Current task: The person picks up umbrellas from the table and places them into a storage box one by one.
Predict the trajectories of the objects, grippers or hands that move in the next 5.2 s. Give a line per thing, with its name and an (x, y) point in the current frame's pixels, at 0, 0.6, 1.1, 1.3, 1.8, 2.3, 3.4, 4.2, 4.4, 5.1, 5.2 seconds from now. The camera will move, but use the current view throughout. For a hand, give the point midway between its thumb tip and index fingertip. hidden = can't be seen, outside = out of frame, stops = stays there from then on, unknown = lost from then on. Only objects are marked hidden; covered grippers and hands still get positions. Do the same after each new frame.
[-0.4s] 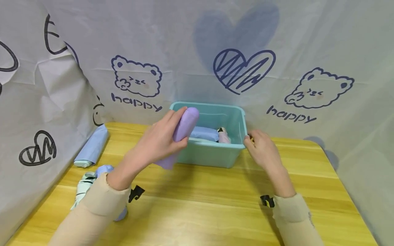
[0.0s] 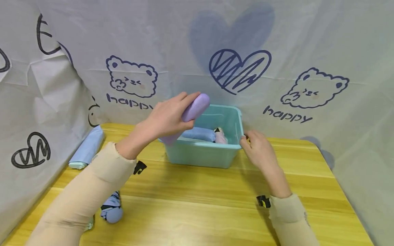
purple sleeved umbrella: (186, 119) (196, 112) (201, 114) (202, 120) (200, 123) (199, 123) (198, 124) (193, 123) stops
left hand: (195, 109) (206, 110) (208, 114) (207, 120) (203, 122) (204, 122) (199, 123) (202, 119) (201, 118) (152, 129) (149, 129)

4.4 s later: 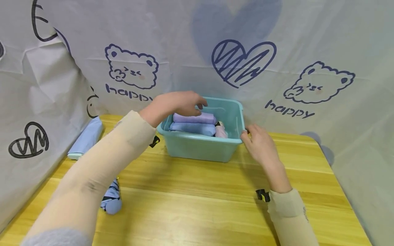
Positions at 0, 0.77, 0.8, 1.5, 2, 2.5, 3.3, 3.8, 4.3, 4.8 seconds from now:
blue umbrella with black stripes: (112, 189) (112, 189) (112, 189) (112, 189) (107, 186) (111, 183) (123, 158) (133, 139) (150, 124) (169, 115)
left hand: (202, 112) (152, 122) (149, 122) (110, 163) (109, 170) (115, 168) (122, 140) (131, 124) (149, 109) (168, 102)

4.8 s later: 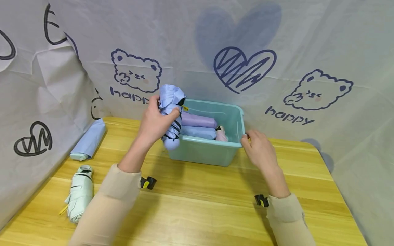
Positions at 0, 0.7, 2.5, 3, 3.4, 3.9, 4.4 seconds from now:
blue umbrella with black stripes: (172, 117) (199, 112) (227, 125) (227, 128) stops
left hand: (171, 105) (198, 102) (227, 127) (229, 130) (228, 133) (223, 124) (193, 119)

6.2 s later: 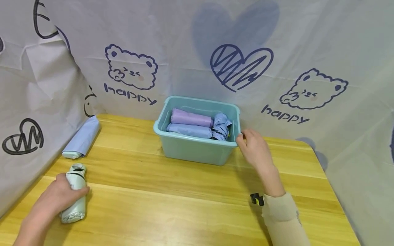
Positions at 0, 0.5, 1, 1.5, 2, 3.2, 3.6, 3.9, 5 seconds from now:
mint green folded umbrella: (75, 194) (74, 194) (81, 185) (99, 166) (112, 148) (160, 101) (183, 99) (195, 105) (194, 131)
left hand: (82, 182) (81, 179) (86, 168) (102, 153) (113, 135) (164, 102) (184, 102) (195, 109) (195, 130)

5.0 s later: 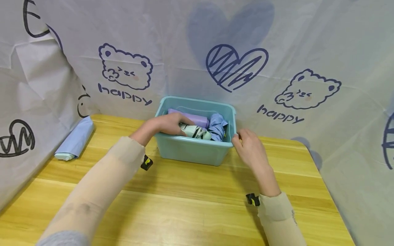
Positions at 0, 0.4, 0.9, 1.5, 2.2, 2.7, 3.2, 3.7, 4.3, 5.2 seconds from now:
light blue sleeved umbrella: (75, 139) (75, 139) (75, 139) (75, 139) (75, 139) (75, 139) (75, 139) (76, 137) (84, 140) (94, 126)
left hand: (191, 130) (191, 134) (190, 130) (176, 115) (126, 108) (101, 116) (86, 129) (85, 133) (89, 132) (101, 117)

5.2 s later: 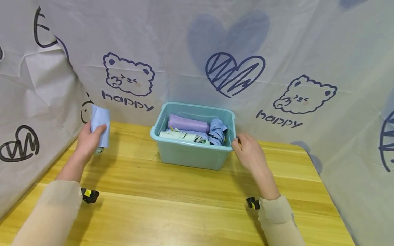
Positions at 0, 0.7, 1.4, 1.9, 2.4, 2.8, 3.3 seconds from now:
light blue sleeved umbrella: (100, 128) (121, 109) (156, 97) (181, 104) (192, 116) (190, 125) hidden
left hand: (104, 123) (126, 102) (161, 96) (185, 105) (195, 117) (193, 124) unknown

